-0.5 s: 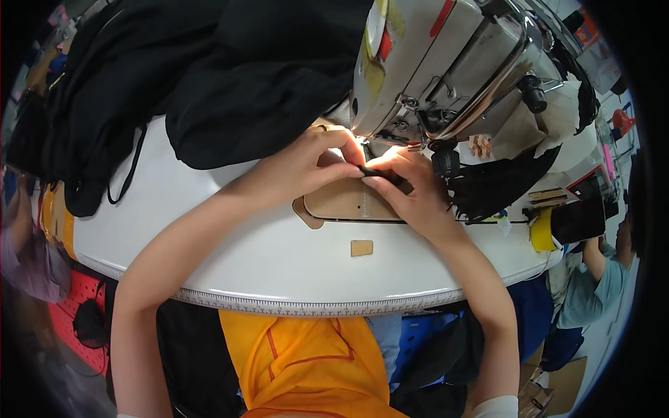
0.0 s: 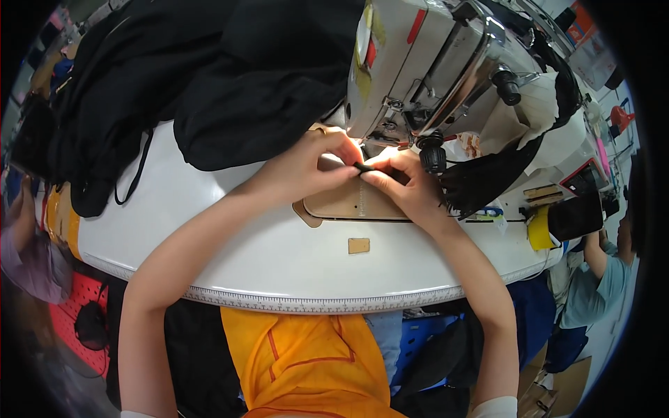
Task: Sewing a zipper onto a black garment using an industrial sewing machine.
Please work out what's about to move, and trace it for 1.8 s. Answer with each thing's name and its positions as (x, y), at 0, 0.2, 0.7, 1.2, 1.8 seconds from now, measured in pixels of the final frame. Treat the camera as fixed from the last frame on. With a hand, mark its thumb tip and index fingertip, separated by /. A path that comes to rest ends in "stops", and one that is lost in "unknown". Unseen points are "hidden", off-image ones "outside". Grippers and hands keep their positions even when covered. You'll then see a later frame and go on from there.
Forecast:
small black fabric strip: (365, 168) (367, 178) (359, 181) (362, 183) (366, 175)
left hand: (352, 178)/(353, 166) (337, 192)/(351, 184) (336, 211)/(345, 197) (332, 214)/(345, 200) (327, 179)/(344, 167)
right hand: (365, 182)/(368, 168) (378, 196)/(371, 178) (391, 202)/(370, 183) (382, 210)/(365, 200) (422, 171)/(404, 169)

